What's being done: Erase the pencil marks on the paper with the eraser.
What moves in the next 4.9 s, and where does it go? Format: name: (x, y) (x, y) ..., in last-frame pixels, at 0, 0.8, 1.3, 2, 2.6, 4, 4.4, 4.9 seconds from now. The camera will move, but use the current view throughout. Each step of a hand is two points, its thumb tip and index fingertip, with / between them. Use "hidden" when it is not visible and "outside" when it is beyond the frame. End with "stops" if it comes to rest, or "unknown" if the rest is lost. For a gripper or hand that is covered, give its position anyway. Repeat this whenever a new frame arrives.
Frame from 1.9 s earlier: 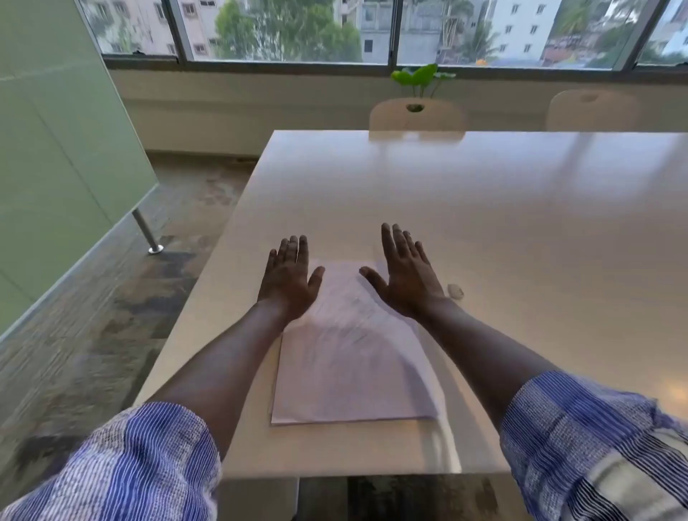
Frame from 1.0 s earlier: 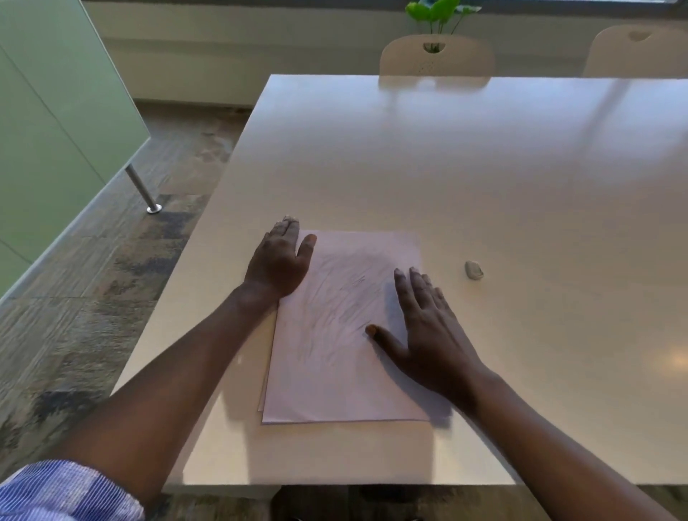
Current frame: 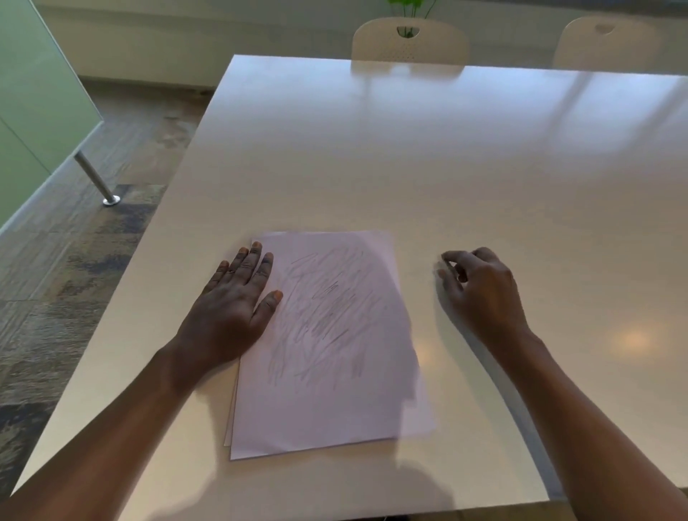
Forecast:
small off-white eraser: (451, 267) (386, 276) (348, 298) (265, 342) (269, 313) (299, 285) (287, 285) (273, 318)
left hand: (273, 293)/(266, 252) (274, 291)/(264, 251) (275, 345)/(258, 270) (280, 382)/(256, 279) stops
right hand: (445, 269)/(444, 261) (386, 277)/(389, 267) (344, 299)/(349, 290) (270, 350)/(265, 332) (273, 316)/(272, 302) (299, 290)/(308, 284) (288, 292)/(296, 285) (275, 326)/(282, 318)

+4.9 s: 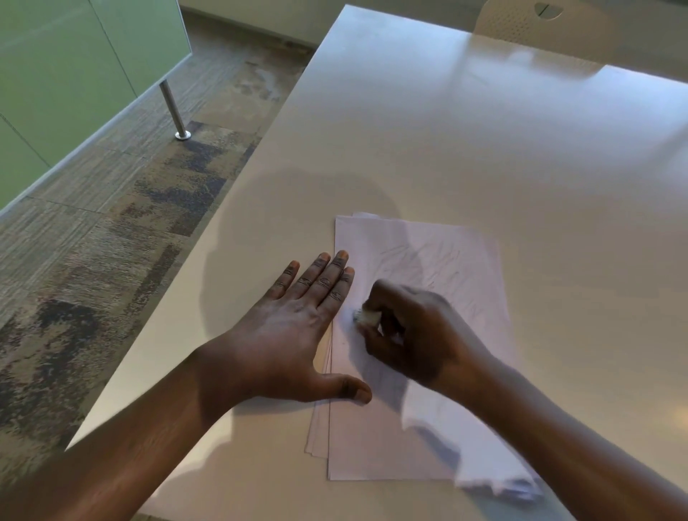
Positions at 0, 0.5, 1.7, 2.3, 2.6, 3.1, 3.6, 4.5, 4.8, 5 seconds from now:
small off-white eraser: (368, 318) (396, 270) (381, 255) (384, 291) (372, 287) (397, 246) (409, 254) (406, 240) (398, 250) (391, 255)
left hand: (365, 394)/(352, 264) (373, 318)/(353, 253) (371, 319)/(353, 240) (373, 324)/(352, 242) (375, 322)/(353, 240) (371, 319)/(352, 240) (373, 323)/(352, 242) (374, 330)/(349, 234) stops
right hand: (363, 325)/(374, 318) (395, 273)/(405, 265) (377, 257)/(382, 251) (379, 296)/(388, 288) (368, 293)/(372, 285) (392, 246)/(400, 241) (401, 253)/(412, 250) (400, 240)/(405, 237) (393, 253)/(399, 250) (390, 255)/(396, 253)

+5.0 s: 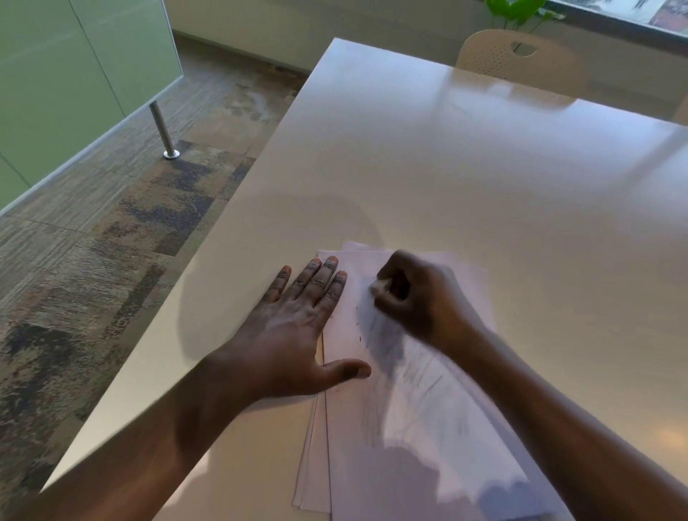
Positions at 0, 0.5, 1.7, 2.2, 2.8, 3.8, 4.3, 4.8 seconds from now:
small off-white eraser: (381, 287) (402, 275) (394, 290) (387, 298) (398, 287) (394, 293) (412, 269) (393, 342)
left hand: (364, 367)/(341, 266) (366, 373)/(340, 268) (362, 389)/(345, 269) (364, 389)/(345, 269) (364, 390)/(345, 270) (365, 391)/(345, 270) (364, 390)/(345, 270) (392, 389)/(360, 278)
right hand: (380, 286)/(386, 285) (395, 276)/(402, 273) (391, 292)/(394, 287) (384, 299)/(386, 294) (395, 290)/(400, 284) (389, 294)/(394, 290) (408, 266)/(416, 263) (390, 349)/(395, 337)

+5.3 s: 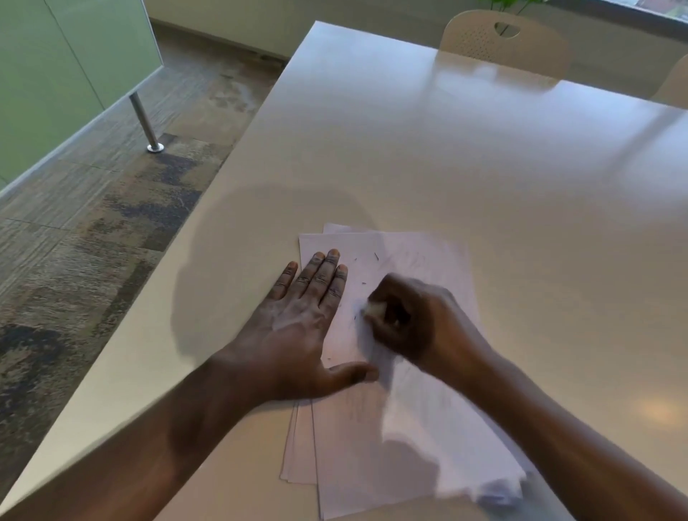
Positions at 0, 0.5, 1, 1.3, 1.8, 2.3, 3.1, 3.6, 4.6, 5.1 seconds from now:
small off-white eraser: (374, 310) (396, 270) (400, 258) (408, 248) (406, 266) (393, 300) (395, 283) (417, 250) (425, 267) (422, 267)
right hand: (368, 319)/(376, 313) (391, 272)/(400, 269) (395, 257)/(402, 259) (407, 244)/(413, 247) (400, 268)/(409, 268) (391, 299)/(397, 295) (392, 285)/(399, 283) (417, 247)/(426, 249) (423, 270)/(434, 268) (424, 264)/(432, 265)

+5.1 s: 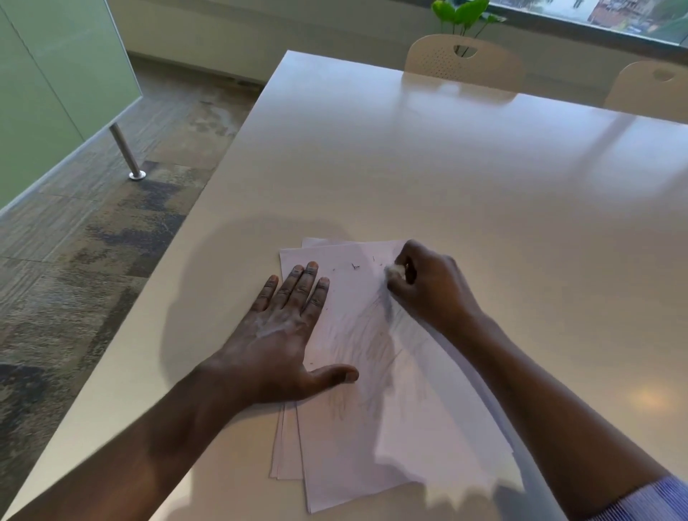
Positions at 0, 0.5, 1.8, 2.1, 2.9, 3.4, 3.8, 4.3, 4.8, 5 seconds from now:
small off-white eraser: (394, 272) (378, 292) (394, 284) (380, 276) (349, 337) (371, 311) (350, 319) (366, 302) (343, 331) (375, 304)
right hand: (396, 269)/(403, 269) (376, 290)/(384, 290) (390, 288)/(397, 284) (379, 280)/(383, 274) (344, 338)/(349, 333) (365, 314)/(374, 308) (343, 321)/(349, 316) (359, 302)/(368, 297) (340, 331)/(347, 326) (368, 305)/(380, 304)

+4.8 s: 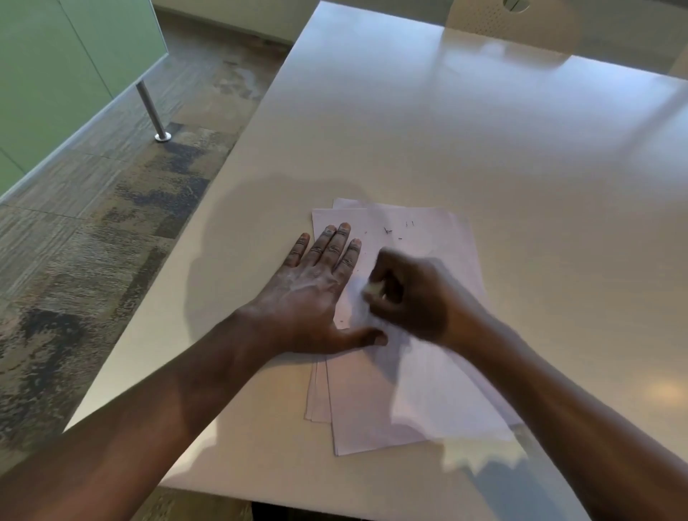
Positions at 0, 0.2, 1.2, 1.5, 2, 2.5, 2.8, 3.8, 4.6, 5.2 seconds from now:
small off-white eraser: (373, 291) (406, 267) (422, 248) (401, 273) (359, 314) (380, 300) (367, 322) (424, 263) (432, 254) (390, 295)
left hand: (382, 336)/(353, 236) (382, 336)/(355, 235) (381, 336)/(351, 232) (372, 361)/(336, 245) (371, 367)/(336, 251) stops
right hand: (370, 291)/(377, 287) (398, 268)/(412, 267) (419, 245)/(429, 245) (396, 272)/(401, 261) (359, 320)/(362, 310) (374, 306)/(384, 299) (365, 335)/(373, 326) (423, 266)/(434, 260) (431, 250)/(440, 252) (388, 296)/(396, 296)

